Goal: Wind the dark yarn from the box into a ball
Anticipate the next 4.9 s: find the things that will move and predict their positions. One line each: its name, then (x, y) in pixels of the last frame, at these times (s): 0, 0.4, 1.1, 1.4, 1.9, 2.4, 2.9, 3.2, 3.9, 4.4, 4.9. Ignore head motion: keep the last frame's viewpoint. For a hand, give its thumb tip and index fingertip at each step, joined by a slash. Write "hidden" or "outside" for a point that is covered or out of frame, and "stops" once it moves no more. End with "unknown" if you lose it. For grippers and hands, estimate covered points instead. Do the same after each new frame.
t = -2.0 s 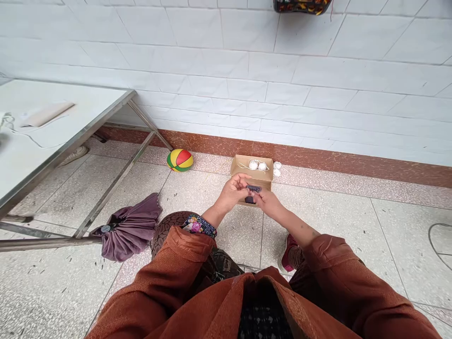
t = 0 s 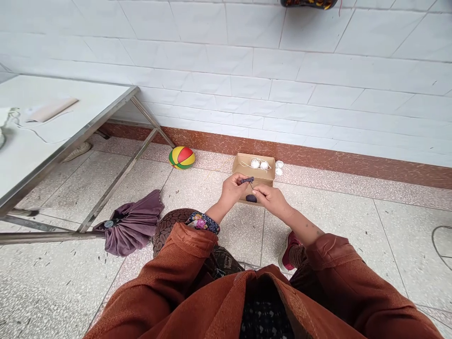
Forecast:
small dark yarn bundle: (246, 180) (255, 186) (253, 186) (254, 182) (256, 188) (250, 181) (261, 189) (253, 182) (256, 182) (265, 193) (256, 182)
left hand: (250, 184)/(248, 181) (257, 189)/(258, 186) (257, 190)/(254, 185) (255, 185)/(252, 180) (258, 191)/(256, 187) (252, 182)/(248, 177) (259, 191)/(256, 186) (254, 183)/(248, 180) (255, 182)/(250, 180) (263, 194)/(259, 189) (253, 185)/(249, 181)
right hand: (254, 191)/(252, 194) (265, 177)/(264, 182) (269, 178)/(265, 180) (256, 190)/(255, 193) (264, 181)/(261, 184) (247, 202)/(246, 203) (262, 179)/(258, 183) (250, 198)/(247, 200) (249, 198)/(247, 201) (269, 175)/(266, 179) (248, 202)/(248, 205)

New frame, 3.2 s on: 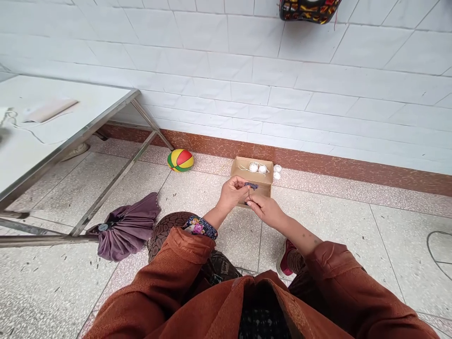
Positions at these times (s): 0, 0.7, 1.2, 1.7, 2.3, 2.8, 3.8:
small dark yarn bundle: (251, 186) (255, 186) (264, 197) (254, 186) (260, 191) (254, 188) (258, 192)
left hand: (252, 187)/(247, 184) (253, 186)/(249, 184) (261, 198)/(258, 193) (251, 189)/(248, 185) (257, 195)/(252, 190) (253, 191)/(249, 188) (255, 194)/(251, 191)
right hand: (249, 202)/(246, 204) (248, 202)/(245, 205) (267, 179)/(264, 183) (246, 206)/(246, 209) (258, 189)/(256, 192) (259, 192)/(255, 194) (273, 177)/(269, 182)

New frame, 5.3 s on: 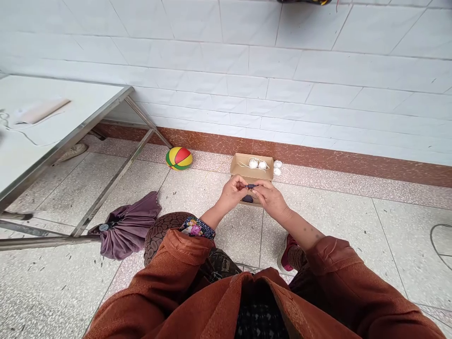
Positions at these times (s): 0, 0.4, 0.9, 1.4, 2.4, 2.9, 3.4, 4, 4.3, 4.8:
small dark yarn bundle: (251, 186) (250, 186) (253, 188) (250, 188) (257, 192) (250, 184) (255, 184) (257, 193) (250, 181) (257, 194)
left hand: (251, 190)/(246, 187) (254, 190)/(251, 185) (254, 192)/(250, 187) (254, 192)/(249, 188) (258, 195)/(257, 191) (252, 187)/(247, 185) (253, 187)/(250, 182) (256, 195)/(252, 190) (248, 184)/(243, 181) (256, 195)/(253, 192)
right hand: (255, 191)/(249, 191) (254, 190)/(249, 190) (257, 185)/(255, 189) (261, 186)/(258, 188) (265, 180)/(263, 184) (254, 194)/(250, 195) (254, 188)/(252, 192) (261, 175)/(260, 180) (245, 195)/(244, 198) (264, 174)/(262, 178)

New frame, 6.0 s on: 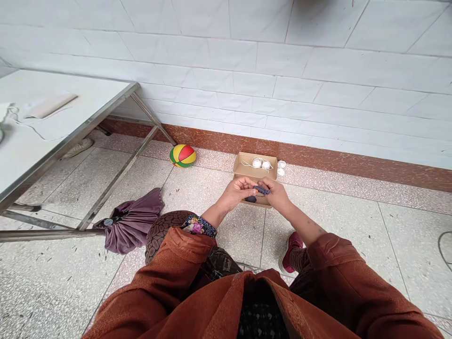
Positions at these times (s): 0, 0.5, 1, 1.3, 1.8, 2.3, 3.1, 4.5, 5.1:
small dark yarn bundle: (262, 190) (254, 186) (257, 184) (253, 184) (259, 189) (252, 189) (273, 211) (245, 223) (254, 181)
left hand: (259, 192)/(255, 188) (256, 188)/(252, 187) (254, 185)/(250, 182) (255, 186)/(250, 184) (255, 189)/(252, 186) (252, 190)/(246, 187) (277, 214)/(267, 207) (247, 233)/(240, 219) (249, 190)/(245, 180)
right hand: (259, 184)/(257, 188) (258, 187)/(254, 189) (251, 193)/(249, 198) (253, 193)/(249, 194) (258, 181)/(257, 188) (259, 190)/(256, 192) (279, 210)/(275, 210) (243, 253)/(240, 252) (256, 180)/(255, 184)

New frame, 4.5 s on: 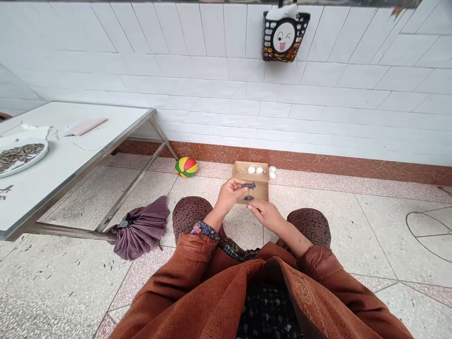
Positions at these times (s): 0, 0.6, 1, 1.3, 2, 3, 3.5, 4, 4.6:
small dark yarn bundle: (249, 186) (252, 164) (247, 164) (248, 164) (249, 168) (250, 169) (253, 170) (251, 173) (251, 169)
left hand: (251, 190)/(245, 185) (250, 166)/(246, 162) (249, 166)/(244, 164) (249, 165)/(245, 164) (248, 169)/(244, 166) (251, 171)/(248, 168) (252, 170)/(249, 168) (251, 175)/(249, 172) (251, 171)/(247, 169)
right hand: (249, 207)/(247, 211) (253, 165)/(253, 170) (257, 157)/(255, 161) (252, 170)/(252, 175) (252, 170)/(251, 174) (252, 177)/(250, 179) (253, 176)/(251, 177) (259, 166)/(257, 169) (247, 183)/(246, 186)

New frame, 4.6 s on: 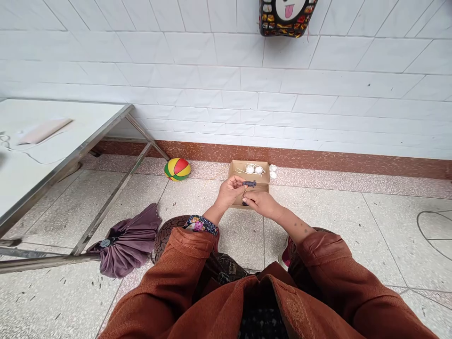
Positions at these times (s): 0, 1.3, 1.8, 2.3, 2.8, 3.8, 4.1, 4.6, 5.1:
small dark yarn bundle: (249, 184) (256, 190) (247, 178) (259, 190) (243, 177) (246, 182) (248, 180) (244, 178) (251, 167)
left hand: (249, 187)/(244, 182) (253, 193)/(250, 189) (246, 182)/(242, 179) (256, 193)/(252, 189) (241, 180)/(238, 178) (247, 184)/(242, 181) (248, 183)/(243, 181) (246, 181)/(243, 176) (252, 171)/(247, 167)
right hand: (244, 200)/(243, 204) (255, 169)/(255, 173) (244, 195)/(243, 199) (259, 174)/(258, 178) (245, 191)/(243, 194) (249, 187)/(245, 187) (250, 185)/(245, 185) (248, 188)/(246, 191) (253, 178)/(253, 182)

